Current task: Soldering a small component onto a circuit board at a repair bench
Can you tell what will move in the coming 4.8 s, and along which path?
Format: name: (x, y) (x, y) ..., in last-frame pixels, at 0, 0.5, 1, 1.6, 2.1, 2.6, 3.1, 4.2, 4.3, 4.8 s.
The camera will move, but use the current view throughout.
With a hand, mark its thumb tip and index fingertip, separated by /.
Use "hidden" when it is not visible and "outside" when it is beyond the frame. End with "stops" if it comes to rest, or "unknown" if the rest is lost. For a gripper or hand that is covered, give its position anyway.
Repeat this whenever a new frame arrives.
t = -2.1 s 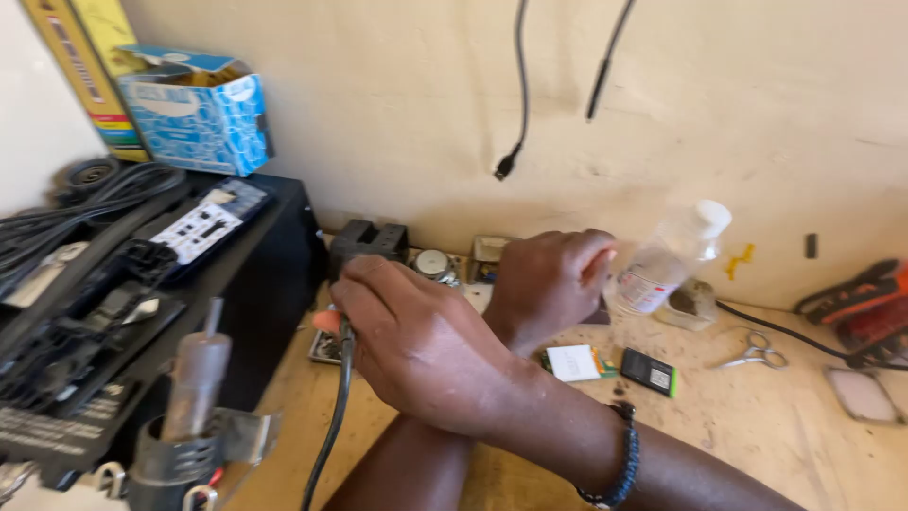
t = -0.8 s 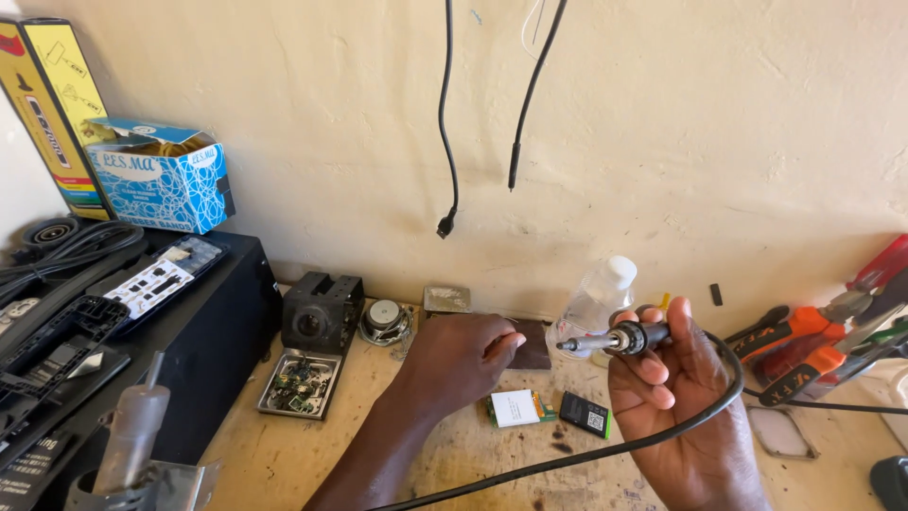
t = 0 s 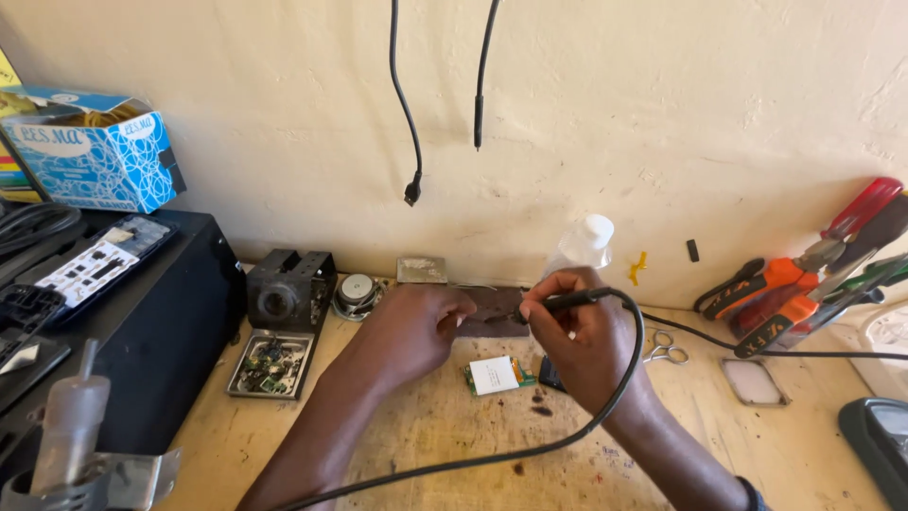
black soldering iron: (556, 302) (557, 302) (573, 308) (559, 305) (576, 307) (577, 303) (572, 304) (607, 297) (604, 297) (595, 302)
coil of solder wire: (363, 320) (363, 320) (363, 320) (363, 320) (363, 320) hidden hidden (466, 315) (457, 312) (448, 310)
left hand: (459, 319)/(474, 313) (447, 324)/(460, 325) (447, 327)/(459, 336) (449, 326)/(461, 334) (400, 243)/(404, 245) (382, 331)/(383, 327) (379, 335)/(370, 341) (456, 319)/(457, 327) (441, 312)/(460, 314) (430, 317)/(462, 310)
right hand: (524, 303)/(542, 297) (555, 304)/(559, 292) (566, 311)/(568, 299) (549, 307)/(553, 299) (580, 300)/(593, 296) (570, 289)/(579, 291) (567, 298)/(576, 298) (605, 278)/(620, 289) (617, 278)/(628, 288) (611, 277)/(619, 290)

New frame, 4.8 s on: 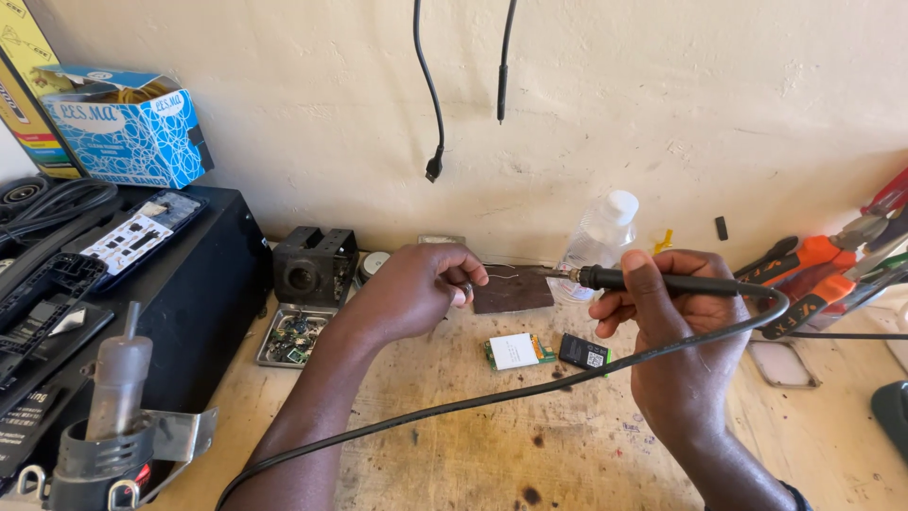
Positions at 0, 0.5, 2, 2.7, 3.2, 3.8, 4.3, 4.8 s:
black soldering iron: (620, 280) (615, 282) (627, 269) (663, 279) (640, 304) (646, 301) (642, 295) (638, 294)
coil of solder wire: (471, 287) (467, 287) (461, 283) (462, 277) (477, 304) (480, 305) stops
left hand: (451, 295)/(483, 289) (451, 294)/(481, 289) (450, 291)/(475, 286) (453, 288)/(477, 269) (468, 317)/(493, 304) (470, 317)/(495, 305) stops
right hand: (637, 254)/(644, 268) (629, 256)/(639, 272) (643, 276)/(657, 273) (684, 283)/(705, 268) (645, 285)/(654, 301) (656, 282)/(677, 297) (643, 295)/(661, 287) (638, 291)/(647, 280)

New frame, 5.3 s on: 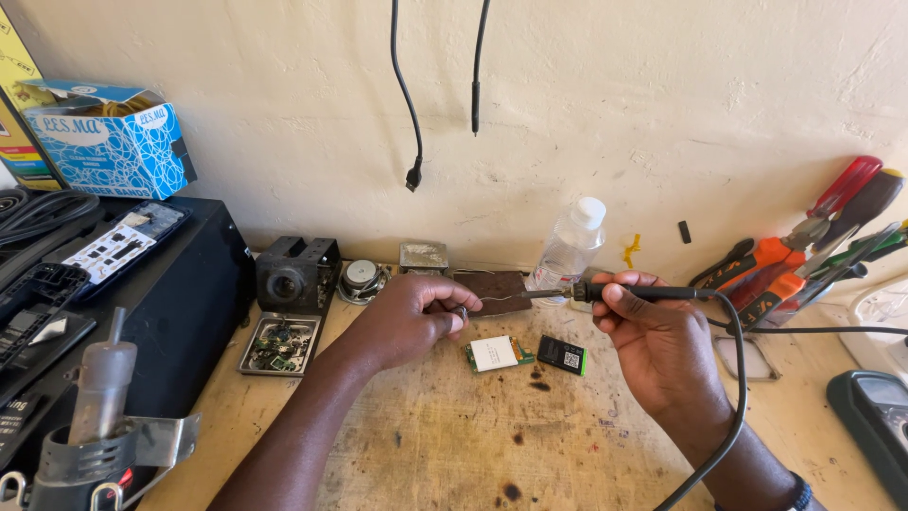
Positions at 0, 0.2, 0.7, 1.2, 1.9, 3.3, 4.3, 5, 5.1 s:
black soldering iron: (607, 292) (609, 292) (606, 292) (596, 297) (569, 297) (619, 282) stops
coil of solder wire: (463, 311) (464, 311) (463, 311) (460, 304) (459, 299) (471, 292) (477, 308) stops
left hand: (455, 322)/(476, 310) (456, 321)/(477, 308) (456, 323)/(478, 310) (453, 313)/(477, 299) (451, 303)/(475, 296) (464, 304)/(490, 288) (461, 321)/(494, 310) stops
right hand: (608, 290)/(616, 279) (609, 289)/(617, 278) (606, 290)/(615, 279) (587, 307)/(604, 291) (544, 303)/(548, 289) (641, 277)/(647, 283) stops

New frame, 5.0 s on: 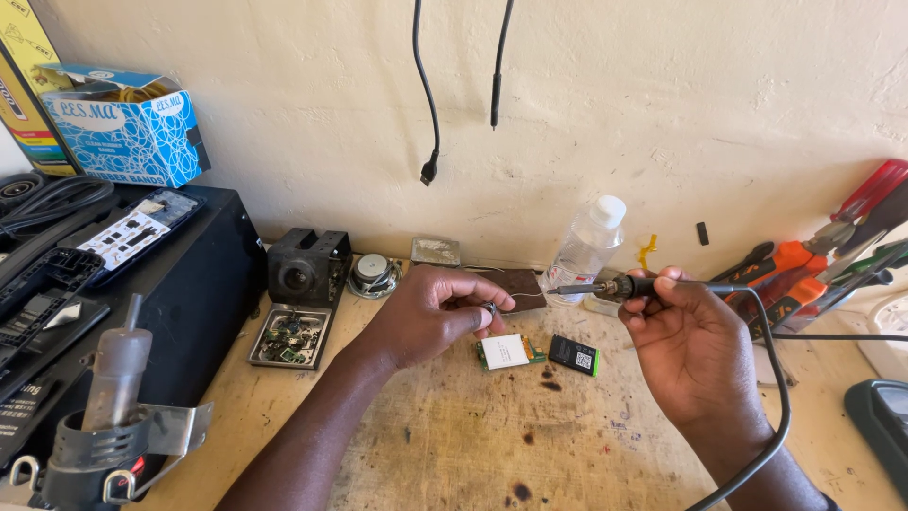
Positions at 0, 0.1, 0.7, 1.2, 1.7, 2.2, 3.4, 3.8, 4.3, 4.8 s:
black soldering iron: (636, 287) (635, 286) (649, 273) (651, 292) (645, 295) (641, 295) (621, 304) (606, 309) stops
left hand: (481, 318)/(510, 307) (481, 317)/(510, 306) (472, 303)/(500, 290) (473, 304)/(499, 292) (475, 313)/(507, 303) (478, 313)/(509, 304) (482, 315)/(497, 310) stops
right hand: (660, 286)/(671, 282) (660, 286)/(670, 281) (663, 272)/(667, 268) (658, 279)/(674, 289) (653, 273)/(662, 295) (651, 273)/(662, 296) (622, 280)/(628, 288) (601, 287)/(606, 294) (598, 287)/(602, 293) (595, 290)/(599, 298)

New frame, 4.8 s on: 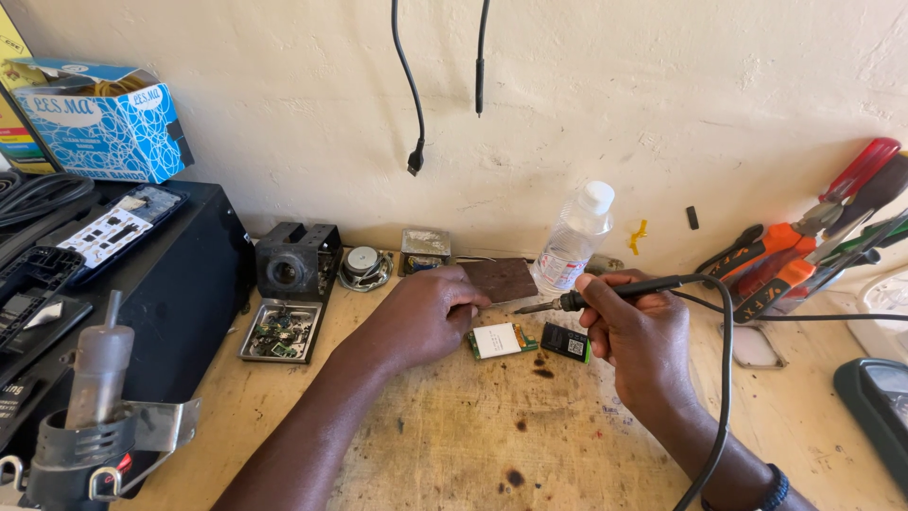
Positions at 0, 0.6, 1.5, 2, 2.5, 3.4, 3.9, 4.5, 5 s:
black soldering iron: (589, 298) (588, 299) (617, 291) (625, 302) (598, 337) (589, 337) stops
coil of solder wire: (484, 308) (483, 309) (441, 308) hidden hidden (392, 310) stops
left hand: (473, 307)/(487, 304) (473, 307)/(487, 302) (438, 309)/(443, 309) (517, 365)/(501, 320) (502, 356)/(488, 320) (503, 357)/(495, 317) stops
right hand: (583, 278)/(588, 286) (583, 278)/(587, 285) (627, 264)/(621, 285) (613, 305)/(615, 294) (577, 334)/(587, 333) (565, 333)/(571, 331) (562, 333)/(566, 333) (559, 330)/(561, 331) (565, 326)/(563, 330)

